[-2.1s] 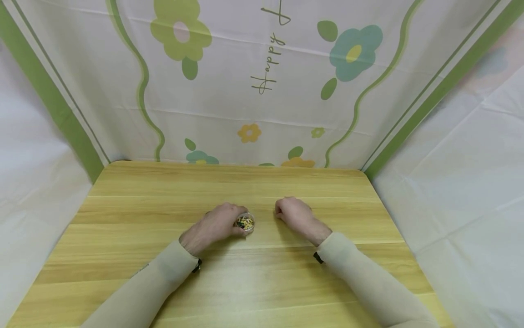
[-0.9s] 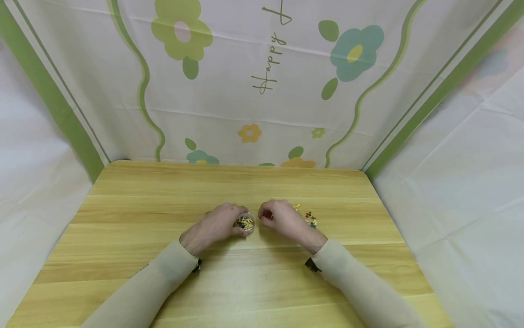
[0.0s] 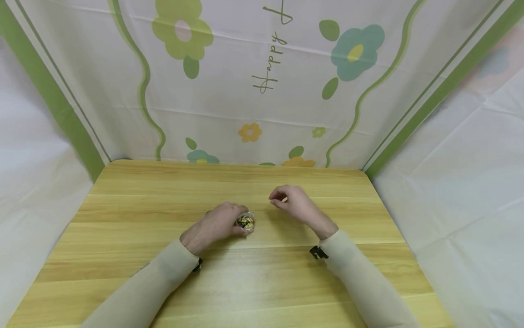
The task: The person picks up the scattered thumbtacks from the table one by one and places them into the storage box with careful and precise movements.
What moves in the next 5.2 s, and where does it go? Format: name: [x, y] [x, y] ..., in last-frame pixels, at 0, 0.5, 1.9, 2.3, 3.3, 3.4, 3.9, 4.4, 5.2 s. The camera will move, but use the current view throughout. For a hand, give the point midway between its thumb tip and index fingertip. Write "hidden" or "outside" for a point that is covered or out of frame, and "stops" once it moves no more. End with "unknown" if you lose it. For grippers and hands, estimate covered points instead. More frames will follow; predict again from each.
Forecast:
yellow thumbtack: hidden [285, 209] [280, 209] [268, 207] hidden hidden hidden hidden hidden
yellow thumbtack: [289, 209] [289, 209] hidden hidden hidden hidden hidden [283, 210] [267, 213]
right hand: [270, 203] [284, 200] [280, 208] [267, 209] [255, 216] [260, 213] [275, 209] [283, 212] [274, 210]

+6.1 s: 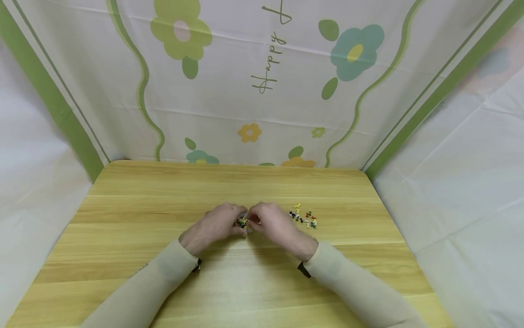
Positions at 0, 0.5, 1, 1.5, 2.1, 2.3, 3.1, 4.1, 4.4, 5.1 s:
yellow thumbtack: [296, 207] hidden hidden hidden hidden [292, 205] [267, 206] hidden hidden hidden
right hand: [248, 225] [258, 218] [279, 206] [293, 203] [293, 209] [292, 207] [267, 209] [254, 220] [266, 215] [290, 212]

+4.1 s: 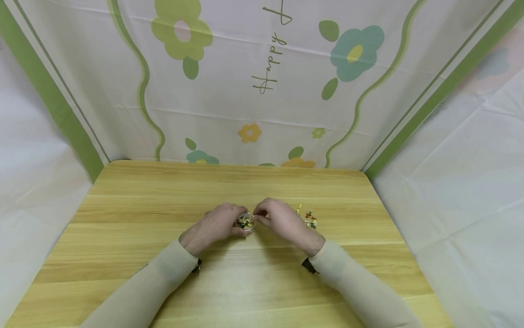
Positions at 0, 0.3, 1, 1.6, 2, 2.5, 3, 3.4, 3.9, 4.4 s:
yellow thumbtack: [300, 206] [300, 206] [300, 206] [300, 206] [298, 204] [288, 203] [271, 209] [256, 214] hidden hidden
right hand: [254, 220] [266, 215] [290, 212] [301, 210] [301, 209] [290, 208] [271, 209] [257, 217] [249, 226] [262, 218]

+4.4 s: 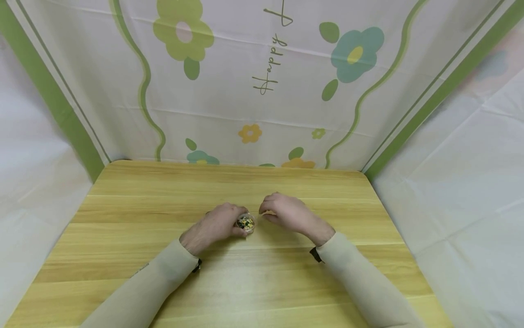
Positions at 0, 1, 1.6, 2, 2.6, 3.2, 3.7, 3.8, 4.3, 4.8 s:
dark thumbtack: hidden hidden [290, 213] [283, 211] [264, 212] [248, 220] hidden hidden hidden hidden
right hand: [262, 218] [288, 214] [291, 217] [283, 214] [265, 216] [248, 224] [256, 219] [260, 217] [276, 217] [284, 219]

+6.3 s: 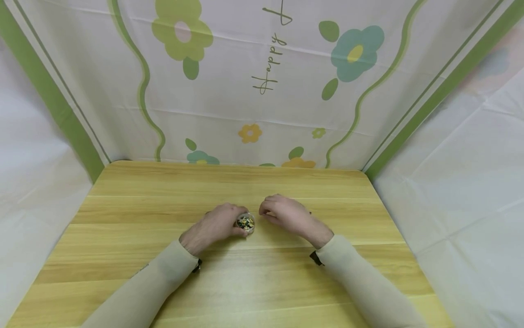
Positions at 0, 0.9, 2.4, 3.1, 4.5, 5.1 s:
small thumbtack: hidden hidden [292, 215] [279, 213] [249, 220] hidden
right hand: [262, 218] [257, 217] [293, 219] [280, 216] [250, 225] [269, 208]

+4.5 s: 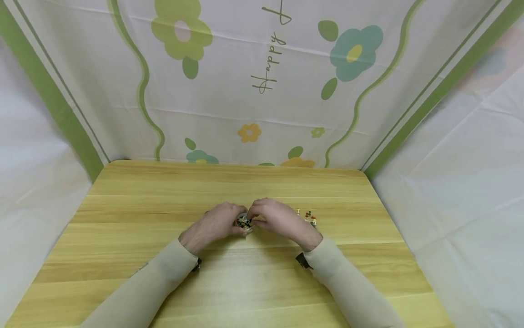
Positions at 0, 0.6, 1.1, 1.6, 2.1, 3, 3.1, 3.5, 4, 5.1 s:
yellow thumbtack: [298, 211] [298, 211] [298, 211] [298, 211] [296, 209] [282, 206] [278, 206] [266, 208] [252, 218] hidden
right hand: [250, 224] [268, 208] [283, 204] [292, 208] [296, 212] [283, 208] [280, 208] [266, 210] [252, 221] [279, 207]

